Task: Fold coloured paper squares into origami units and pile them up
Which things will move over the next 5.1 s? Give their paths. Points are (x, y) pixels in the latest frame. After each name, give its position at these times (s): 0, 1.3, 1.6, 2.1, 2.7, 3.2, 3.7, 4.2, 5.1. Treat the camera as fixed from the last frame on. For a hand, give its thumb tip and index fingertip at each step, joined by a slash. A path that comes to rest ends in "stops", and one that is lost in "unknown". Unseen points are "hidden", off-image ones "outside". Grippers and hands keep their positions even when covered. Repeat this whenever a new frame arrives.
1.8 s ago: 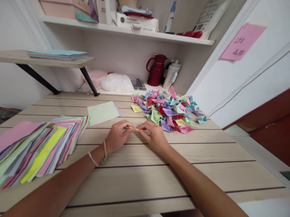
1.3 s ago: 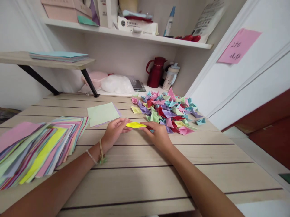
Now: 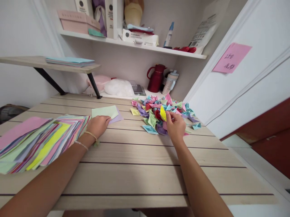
pale green paper square: (105, 112) (136, 114) (131, 118) (133, 117) (130, 116) (130, 118) (133, 121) (134, 122) (135, 132)
left hand: (111, 120)/(111, 121) (134, 136)/(135, 119) (130, 129)/(131, 122) (130, 127)/(127, 123) (128, 123)/(121, 113) (130, 126)/(132, 125) (132, 130)/(133, 121) (132, 127)/(131, 124) (130, 125)/(132, 127)
right hand: (168, 113)/(167, 114) (152, 119)/(153, 115) (138, 132)/(137, 119) (141, 126)/(144, 116) (141, 126)/(141, 123) (140, 128)/(139, 124) (140, 127)/(139, 130) (140, 127)/(140, 122) (139, 130)/(135, 126)

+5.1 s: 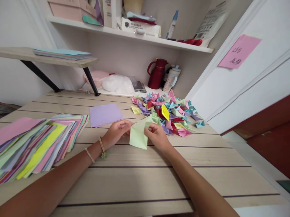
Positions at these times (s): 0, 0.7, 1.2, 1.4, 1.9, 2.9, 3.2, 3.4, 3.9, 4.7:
pale green paper square: (139, 134) (138, 135) (140, 127) (139, 127) (136, 125) (135, 128) (135, 130) (135, 126) (138, 132) (137, 127)
left hand: (132, 125)/(134, 126) (134, 129)/(135, 126) (134, 130)/(133, 127) (132, 126)/(132, 126) (134, 131)/(133, 121) (133, 128)/(135, 125) (134, 132)/(138, 122) (134, 131)/(135, 120) (137, 136)/(139, 122) (132, 129)/(135, 125)
right hand: (142, 130)/(138, 126) (143, 128)/(143, 123) (144, 127)/(147, 122) (146, 126)/(145, 123) (143, 129)/(142, 120) (143, 128)/(138, 127) (142, 132)/(138, 125) (140, 132)/(137, 125) (142, 131)/(135, 126) (142, 128)/(139, 124)

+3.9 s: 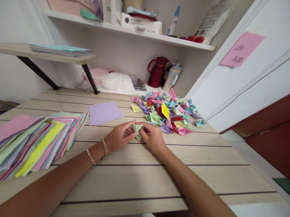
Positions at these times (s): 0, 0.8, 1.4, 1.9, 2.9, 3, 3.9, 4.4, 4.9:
pale green paper square: (137, 130) (137, 125) (135, 126) (134, 123) (137, 128) (137, 127) (133, 130) (136, 127) (129, 128)
left hand: (136, 134)/(138, 121) (132, 127)/(135, 124) (136, 132)/(135, 122) (133, 126)/(133, 125) (134, 130)/(135, 118) (134, 130)/(135, 121) (133, 128)/(134, 129) (135, 127)/(135, 120) (132, 127)/(128, 129)
right hand: (142, 129)/(134, 125) (141, 126)/(139, 123) (141, 126)/(139, 123) (138, 129)/(135, 125) (142, 131)/(135, 124) (143, 129)/(137, 126) (140, 130)/(136, 130) (140, 129)/(138, 129) (132, 136)/(135, 125)

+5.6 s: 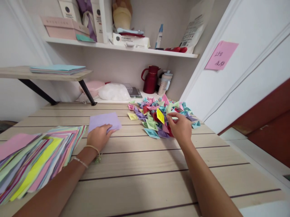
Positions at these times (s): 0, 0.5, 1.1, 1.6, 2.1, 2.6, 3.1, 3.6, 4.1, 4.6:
purple paper square: (104, 122) (106, 120) (139, 121) (127, 125) (128, 132) (126, 125) (129, 125) (134, 129) (131, 125) (134, 130)
left hand: (114, 130)/(112, 127) (114, 126)/(113, 126) (123, 128)/(115, 117) (119, 128)/(113, 127) (121, 128)/(114, 122) (132, 140)/(130, 135) (128, 132)/(118, 119) (130, 136)/(129, 125) (128, 134)/(128, 129) (129, 133)/(129, 134)
right hand: (169, 117)/(169, 116) (157, 122)/(157, 114) (144, 127)/(143, 129) (134, 144)/(142, 118) (141, 142)/(135, 135) (137, 137)/(136, 135) (138, 135)/(138, 134) (140, 137)/(138, 121) (140, 132)/(140, 124) (138, 134)/(140, 137)

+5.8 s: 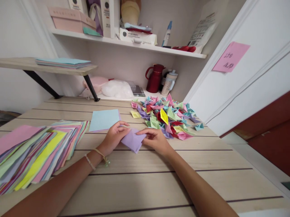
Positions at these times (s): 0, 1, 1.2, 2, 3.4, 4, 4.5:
purple paper square: (134, 140) (135, 133) (133, 131) (137, 133) (135, 134) (135, 130) (133, 129)
left hand: (131, 130)/(130, 127) (135, 139)/(135, 129) (133, 133)/(134, 133) (134, 133)/(134, 132) (131, 131)/(133, 128) (134, 136)/(133, 126) (133, 134)/(132, 128)
right hand: (140, 141)/(136, 135) (141, 134)/(138, 128) (142, 134)/(137, 131) (141, 135)/(136, 135) (142, 131)/(140, 132) (139, 135)/(137, 126) (139, 135)/(137, 125)

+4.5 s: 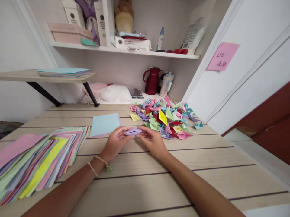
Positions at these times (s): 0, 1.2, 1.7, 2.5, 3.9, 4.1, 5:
right hand: (138, 137)/(137, 128) (139, 136)/(138, 128) (140, 136)/(139, 129) (139, 137)/(137, 129) (140, 138)/(137, 128) (139, 136)/(137, 130) (139, 137)/(136, 134)

